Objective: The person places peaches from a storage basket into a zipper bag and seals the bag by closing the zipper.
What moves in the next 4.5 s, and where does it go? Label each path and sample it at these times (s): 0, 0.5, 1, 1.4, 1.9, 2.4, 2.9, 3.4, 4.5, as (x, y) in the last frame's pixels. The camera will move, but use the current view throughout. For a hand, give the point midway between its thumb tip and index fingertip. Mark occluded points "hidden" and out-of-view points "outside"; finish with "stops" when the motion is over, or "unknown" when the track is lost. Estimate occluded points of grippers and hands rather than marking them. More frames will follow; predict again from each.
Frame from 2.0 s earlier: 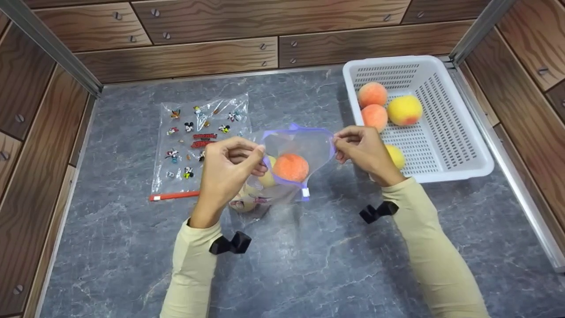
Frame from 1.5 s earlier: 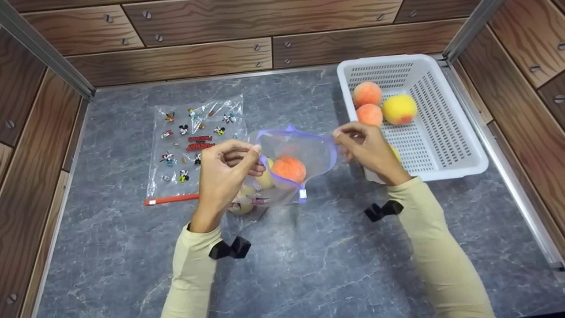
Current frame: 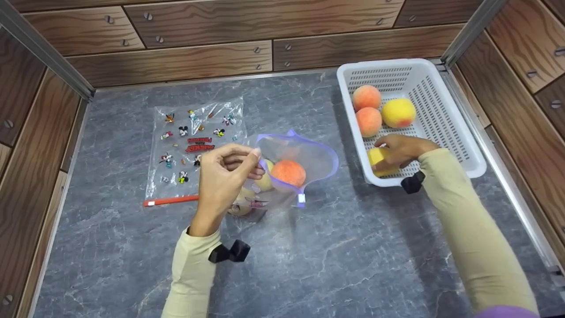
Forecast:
yellow peach: (381, 161) (384, 154) (377, 123) (349, 121) (322, 131) (304, 151) (255, 183) stops
right hand: (379, 162) (384, 157) (381, 128) (357, 124) (332, 137) (314, 154) (332, 134) (383, 94) (400, 116)

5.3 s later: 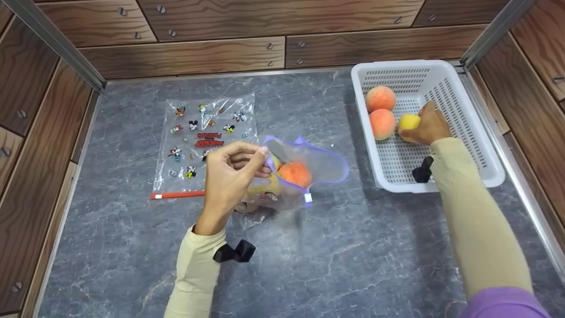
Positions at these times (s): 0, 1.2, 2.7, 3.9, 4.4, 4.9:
yellow peach: (412, 127) (395, 90) (316, 158) (312, 180) (312, 177) (309, 171)
right hand: (415, 129) (407, 98) (329, 172) (347, 155) (310, 201) (310, 197)

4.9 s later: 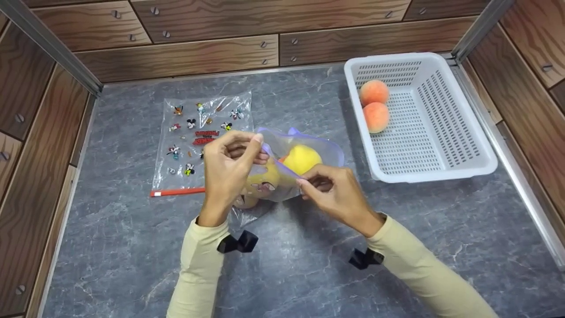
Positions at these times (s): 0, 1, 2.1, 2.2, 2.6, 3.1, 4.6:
clear printed bag with purple zipper: (284, 170) (279, 173) (289, 161) (289, 160) (293, 159) (297, 154) (287, 164)
yellow peach: (303, 161) (294, 139) (263, 160) (264, 159) (267, 160) (273, 160) (262, 166)
left hand: (271, 144) (248, 141) (231, 143) (234, 145) (246, 148) (249, 147) (233, 156)
right hand: (306, 189) (317, 150) (329, 136) (332, 136) (340, 134) (360, 128) (363, 135)

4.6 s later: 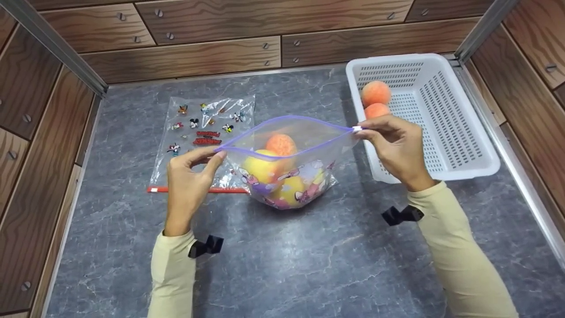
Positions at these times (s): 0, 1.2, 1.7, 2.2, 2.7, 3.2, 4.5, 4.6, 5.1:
left hand: (234, 156) (363, 139) (355, 140) (341, 140) (327, 141) (317, 141) (266, 144) (264, 144) (254, 147)

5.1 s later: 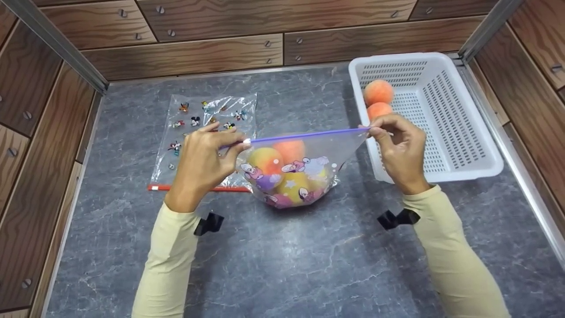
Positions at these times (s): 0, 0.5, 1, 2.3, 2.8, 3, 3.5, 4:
clear printed bag with purple zipper: (294, 168) (294, 167) (295, 167) (310, 138) (310, 137) stops
yellow peach: (266, 163) (266, 163) (268, 162) (284, 138) (285, 138) (285, 139) (285, 138) (285, 134)
left hand: (257, 147) (244, 147) (241, 149) (265, 104) (267, 107) (271, 124) (293, 162) (291, 157)
right hand: (375, 134) (377, 132) (381, 133) (373, 89) (367, 88) (369, 88) (357, 136) (340, 162)

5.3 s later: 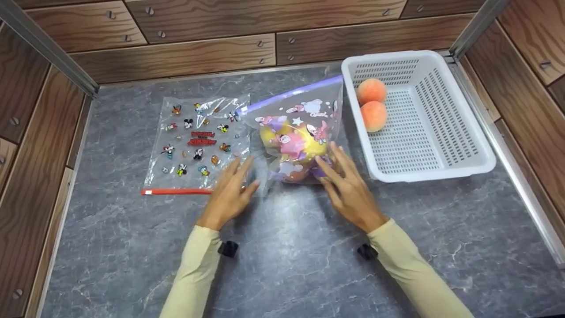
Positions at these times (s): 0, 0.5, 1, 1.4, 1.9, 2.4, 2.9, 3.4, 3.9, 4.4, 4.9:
clear Mickey Mouse bag with red zipper: (199, 142) (199, 142) (199, 142) (199, 142) (199, 142) (199, 142) (199, 142) (199, 142) (198, 146) (192, 156) (178, 177)
left hand: (268, 172) (304, 163) (304, 156) (301, 157) (304, 160) (272, 166) (279, 179) (252, 170) (243, 188) (232, 198) (225, 197)
right hand: (329, 172) (327, 164) (324, 155) (318, 138) (325, 137) (330, 152) (337, 165) (341, 172) (341, 180) (344, 182) (348, 181)

